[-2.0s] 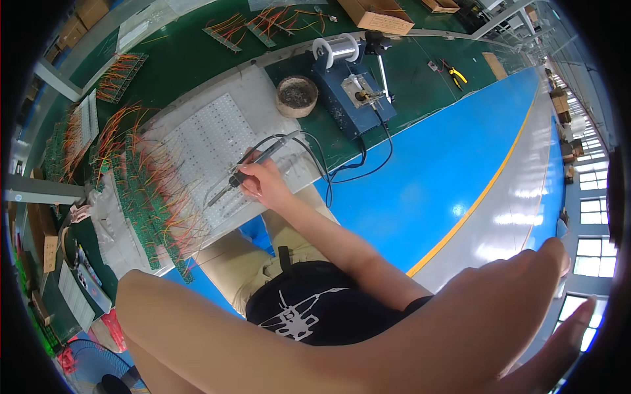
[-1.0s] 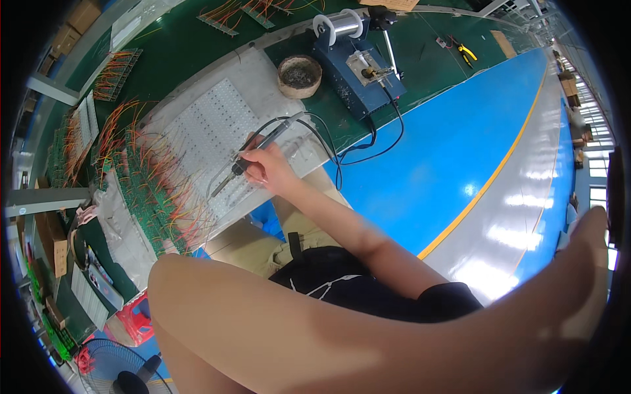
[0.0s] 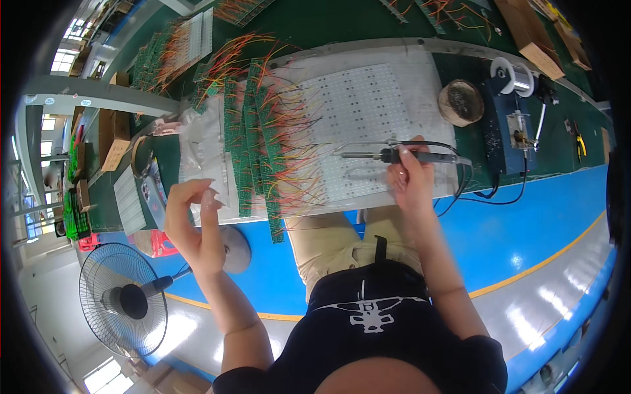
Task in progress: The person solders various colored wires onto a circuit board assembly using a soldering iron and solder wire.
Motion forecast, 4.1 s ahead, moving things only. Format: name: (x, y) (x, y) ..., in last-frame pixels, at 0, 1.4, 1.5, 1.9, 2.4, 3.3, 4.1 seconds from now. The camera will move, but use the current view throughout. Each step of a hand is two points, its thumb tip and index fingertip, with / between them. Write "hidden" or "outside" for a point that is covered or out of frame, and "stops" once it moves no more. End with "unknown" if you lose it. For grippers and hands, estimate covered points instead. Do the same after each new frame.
soldering iron with black handle: (392, 156) (390, 69) stops
left hand: (214, 201)/(211, 186) (255, 100)/(252, 95) (255, 100)/(251, 94) (258, 99)/(253, 100) (253, 98)/(246, 98) (264, 97)/(259, 93) (263, 98)/(260, 91)
right hand: (403, 149)/(409, 153) (399, 63)/(399, 68) stops

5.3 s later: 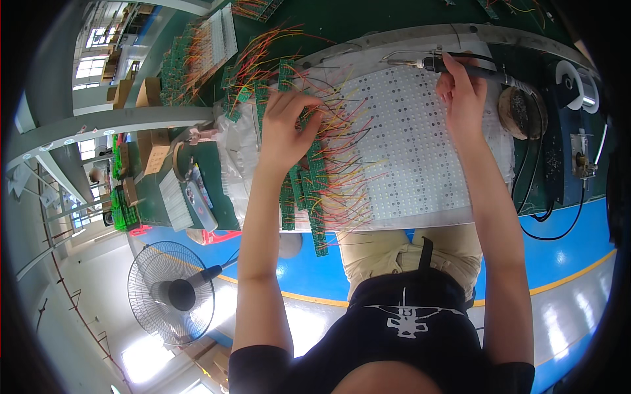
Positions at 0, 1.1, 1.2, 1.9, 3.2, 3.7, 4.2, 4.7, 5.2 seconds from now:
green circuit board strip with colored wires: (314, 146) (312, 140) (312, 140) (311, 139) (312, 140) (312, 143) (312, 145) (290, 133) (298, 145)
left hand: (314, 111)/(315, 104) (300, 98)/(297, 92) (299, 97)/(295, 91) (293, 92)/(286, 89) (302, 85)/(299, 77) (333, 90)/(331, 86) (342, 89)/(340, 95) (296, 72)/(296, 89) (323, 81)/(326, 84)

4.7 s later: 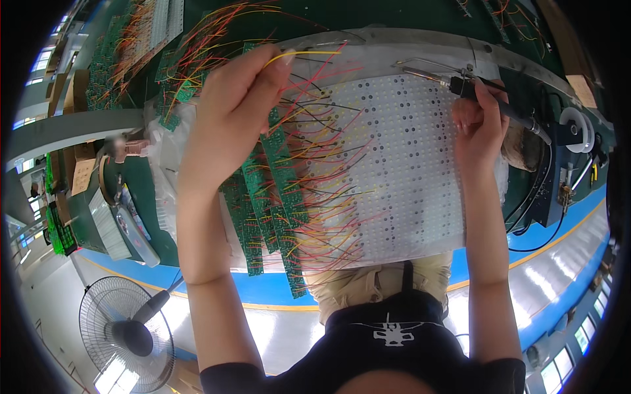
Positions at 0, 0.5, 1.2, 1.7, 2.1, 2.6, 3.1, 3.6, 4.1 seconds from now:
soldering iron with black handle: (465, 88) (462, 88) (460, 87) (474, 80) (492, 88) (460, 67) (452, 71) (447, 73) (445, 67)
green circuit board strip with colored wires: (282, 167) (282, 175) (286, 174) (287, 174) (286, 180) (292, 175) (289, 180) (287, 180) (285, 174)
left hand: (284, 61)/(275, 87) (314, 79)/(314, 84) (334, 94)/(327, 101) (328, 80)/(330, 91) (335, 87)/(303, 112) (346, 102)/(320, 121) (337, 106)/(322, 118) (334, 104)/(319, 114) (333, 91)/(324, 90)
right hand: (479, 86)/(478, 92) (477, 85)/(477, 94) (475, 84)/(476, 94) (489, 84)/(486, 85) (510, 77)/(506, 88) (473, 59)/(472, 70) (466, 62)/(467, 75) (460, 66)/(461, 75) (460, 57)/(459, 68)

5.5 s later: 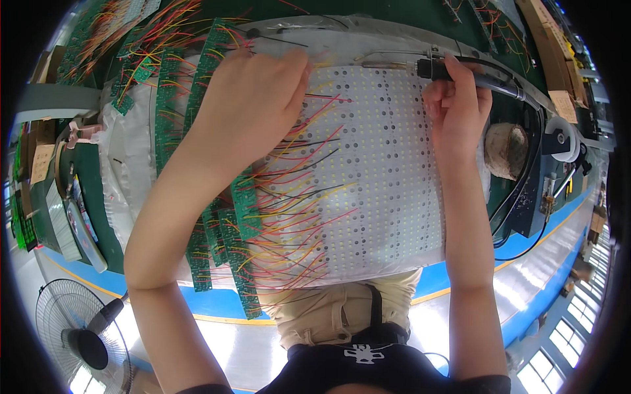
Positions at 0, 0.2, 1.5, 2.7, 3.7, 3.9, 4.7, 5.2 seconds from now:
left hand: (306, 73)/(293, 74) (305, 71)/(294, 73) (305, 79)/(303, 75) (309, 77)/(300, 76) (310, 78)/(302, 77) (310, 77)/(302, 77) (307, 77)/(301, 73) (307, 86)/(310, 76)

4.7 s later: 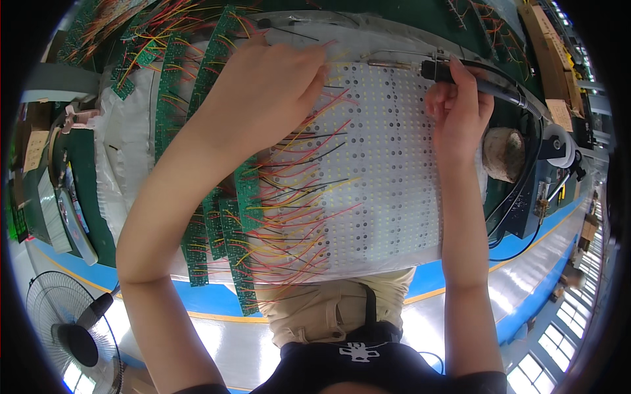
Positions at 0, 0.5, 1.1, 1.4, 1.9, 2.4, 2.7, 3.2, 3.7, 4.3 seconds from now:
left hand: (319, 72)/(312, 67) (319, 80)/(322, 70) (318, 83)/(314, 70) (315, 85)/(315, 74) (323, 84)/(321, 76) (320, 84)/(312, 78) stops

